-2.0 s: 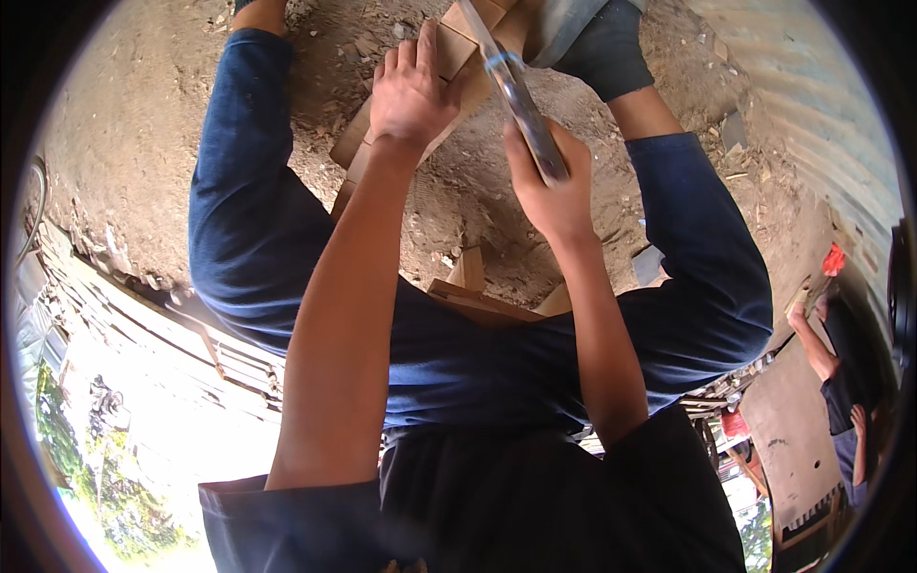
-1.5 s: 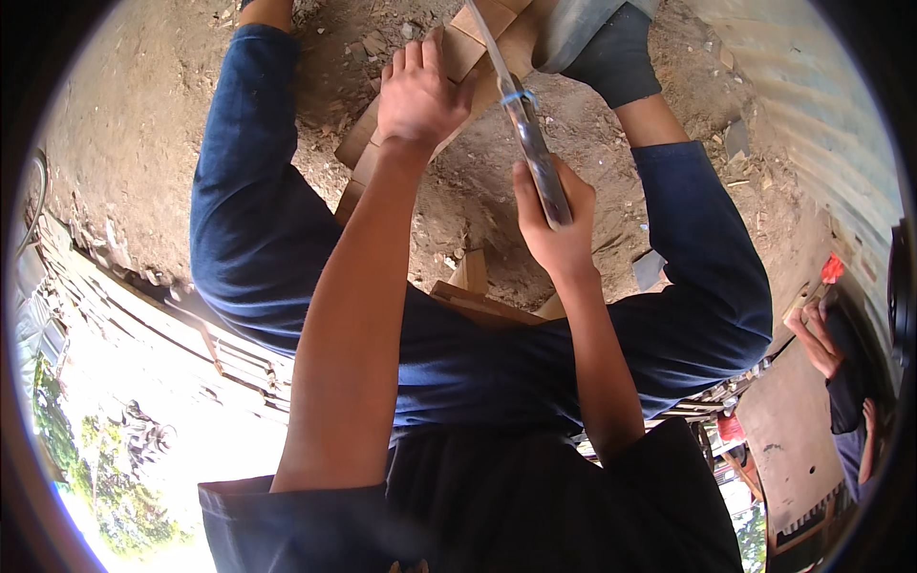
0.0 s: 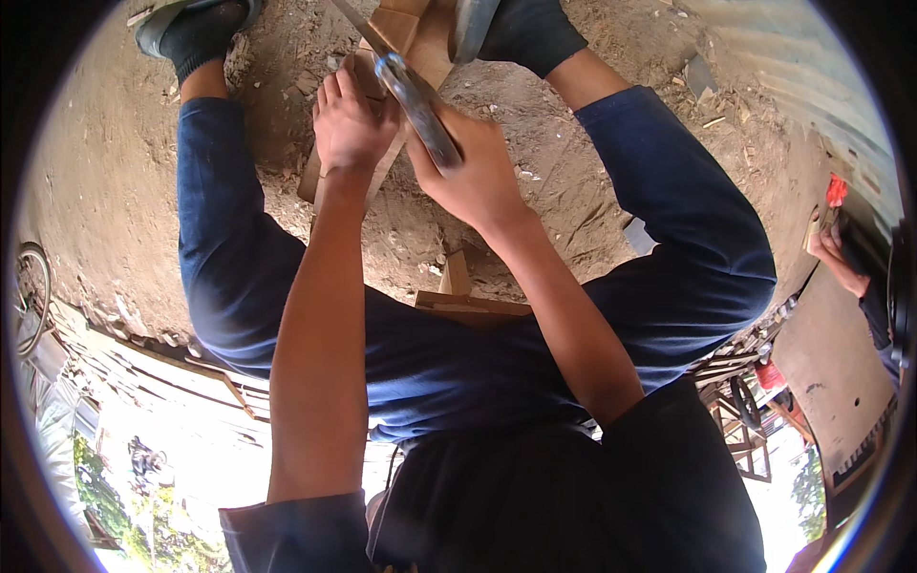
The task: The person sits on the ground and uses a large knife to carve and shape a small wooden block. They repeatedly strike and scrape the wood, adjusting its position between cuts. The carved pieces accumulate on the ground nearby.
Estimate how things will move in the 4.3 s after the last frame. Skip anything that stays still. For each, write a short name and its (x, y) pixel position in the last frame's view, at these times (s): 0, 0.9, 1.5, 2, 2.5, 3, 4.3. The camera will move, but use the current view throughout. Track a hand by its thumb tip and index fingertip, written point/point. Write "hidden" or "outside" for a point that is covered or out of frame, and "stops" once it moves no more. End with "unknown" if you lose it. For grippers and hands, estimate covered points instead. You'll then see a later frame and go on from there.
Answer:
hand saw with blue tie: (384, 60) (420, 99) (408, 69) (408, 56) (435, 93) (434, 96) (401, 57)
long notched wooden block: (364, 86) (362, 83) (360, 97) (357, 104) stops
right hand: (416, 139)/(416, 116) (443, 172)/(445, 171) (430, 136)/(441, 150) (431, 127)/(435, 129) (460, 164)/(463, 170) (459, 169)/(460, 170) (437, 135)/(440, 135)

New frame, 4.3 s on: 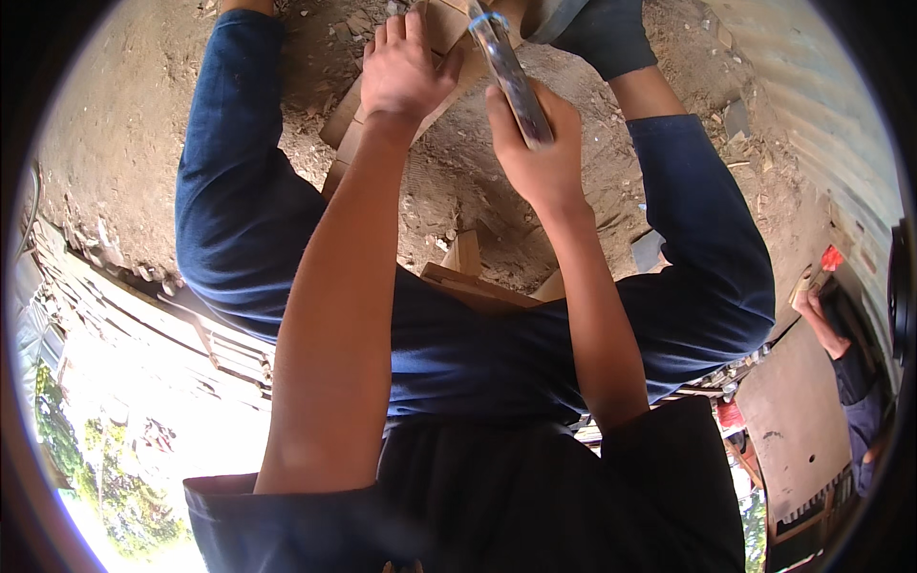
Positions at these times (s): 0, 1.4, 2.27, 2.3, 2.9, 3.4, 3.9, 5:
hand saw with blue tie: (483, 20) (514, 93) (506, 77) (496, 57) (468, 40) (502, 101) (524, 110) (510, 93)
left hand: (458, 49)/(418, 14) (465, 50)/(422, 5) (461, 50)/(414, 9) (460, 48)/(412, 8) (440, 51)/(402, 8) (453, 50)/(404, 12) stops
right hand: (498, 108)/(499, 108) (515, 163)/(516, 163) (507, 146)/(509, 157) (506, 141)/(507, 149) (472, 129)/(476, 118) (512, 178)/(512, 171) (524, 169)/(525, 181) (516, 165)/(515, 172)

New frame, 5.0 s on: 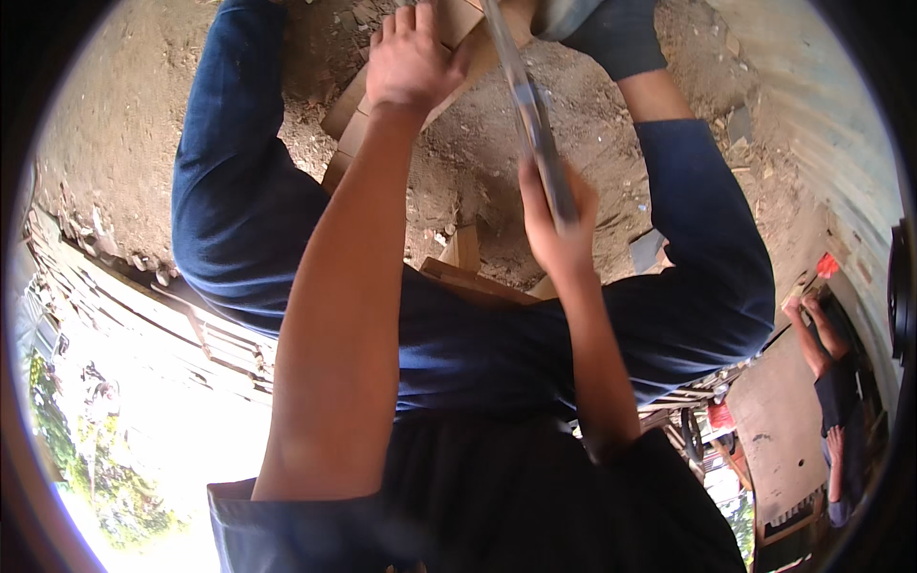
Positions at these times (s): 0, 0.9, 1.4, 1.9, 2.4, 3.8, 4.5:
hand saw with blue tie: (521, 89) (800, 238) (772, 248) (760, 212) (766, 204) (757, 203) (757, 200)
long notched wooden block: (413, 46) (419, 24) (413, 23) (413, 23) (413, 23) (420, 25) (411, 20)
left hand: (460, 40)/outside (447, 53)/outside (506, 230)/(512, 205) (503, 213)/(502, 199) (497, 208)/(494, 191) (429, 77)/(392, 26) (401, 91)/(372, 42)
right hand: (524, 161)/(522, 168) (777, 316)/(771, 292) (764, 286)/(754, 286) (764, 248)/(751, 262) (766, 239)/(757, 245) (757, 240)/(744, 249) (756, 236)/(743, 249)

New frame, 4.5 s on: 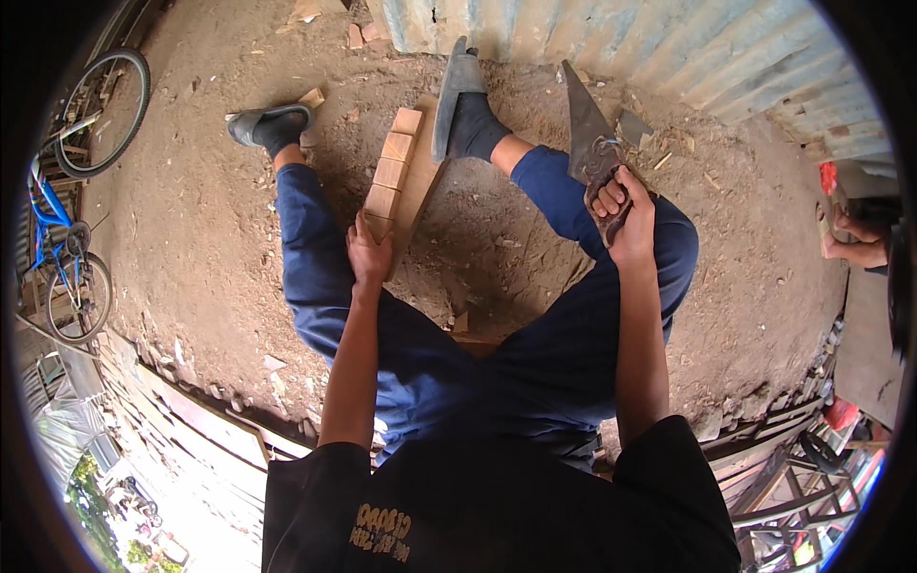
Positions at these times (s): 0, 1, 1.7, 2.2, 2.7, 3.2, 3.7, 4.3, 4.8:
hand saw with blue tie: (595, 143) (594, 146) (594, 145) (591, 144) (590, 145) (589, 144) (521, 196) (418, 176) (435, 194)
long notched wooden block: (384, 191) (391, 189) (393, 189) (392, 189) (392, 189) (393, 188) (402, 189) (404, 198) (409, 198)
left hand: (389, 236)/(360, 207) (394, 244)/(362, 218) (404, 248)/(364, 218) (401, 251)/(364, 218) (401, 251)/(363, 219) (405, 245)/(365, 218) (386, 192)/(366, 197) (382, 181)/(378, 201) (383, 180)/(380, 200)
right hand: (623, 165)/(623, 182) (621, 165)/(621, 180) (621, 168)/(617, 173) (619, 167)/(618, 180) (618, 168)/(618, 178) (608, 168)/(606, 174) (530, 270)/(532, 256) (432, 219)/(442, 228) (449, 240)/(457, 246)

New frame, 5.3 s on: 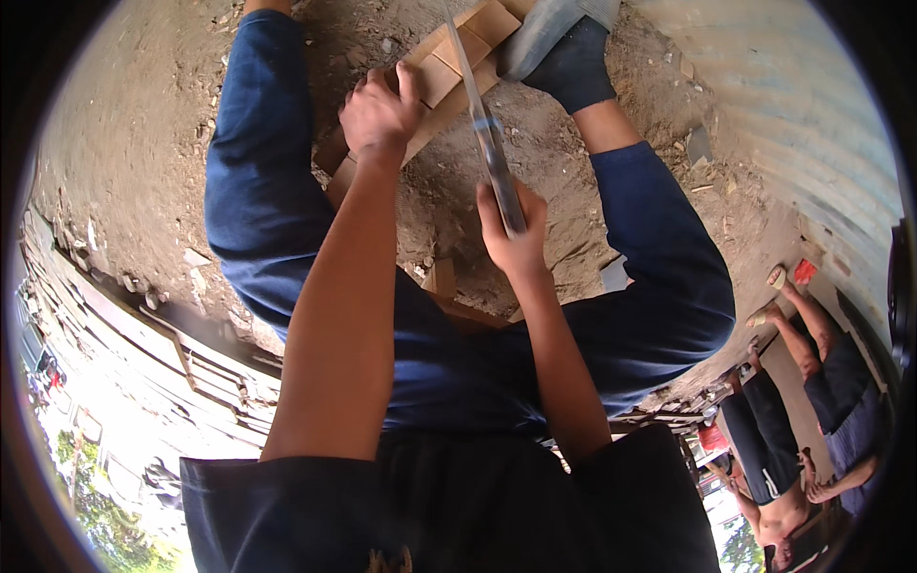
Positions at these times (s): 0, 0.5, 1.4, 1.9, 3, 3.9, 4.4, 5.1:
hand saw with blue tie: (481, 116) (474, 89) (472, 87) (477, 113) (482, 137) (475, 115) (475, 85) (491, 168)
right hand: (479, 184)/(480, 187) (471, 161)/(476, 178) (464, 158)/(469, 175) (474, 181)/(478, 189) (473, 203)/(476, 212) (478, 183)/(481, 193) (471, 162)/(471, 170) (486, 226)/(490, 242)

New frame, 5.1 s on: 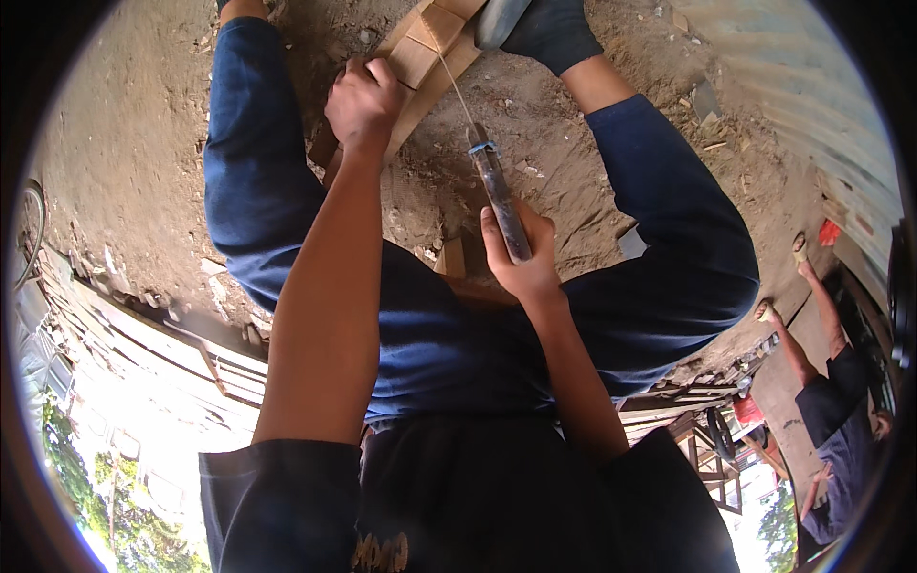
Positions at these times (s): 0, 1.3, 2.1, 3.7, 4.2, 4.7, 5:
hand saw with blue tie: (477, 139) (478, 139) (471, 132) (466, 121) (481, 143) (464, 109) (479, 141)
right hand: (480, 198)/(487, 215) (482, 205)/(486, 214) (475, 188)/(479, 201) (470, 190)/(478, 202) (481, 197)/(489, 216) (466, 180)/(470, 187) (483, 200)/(491, 220)

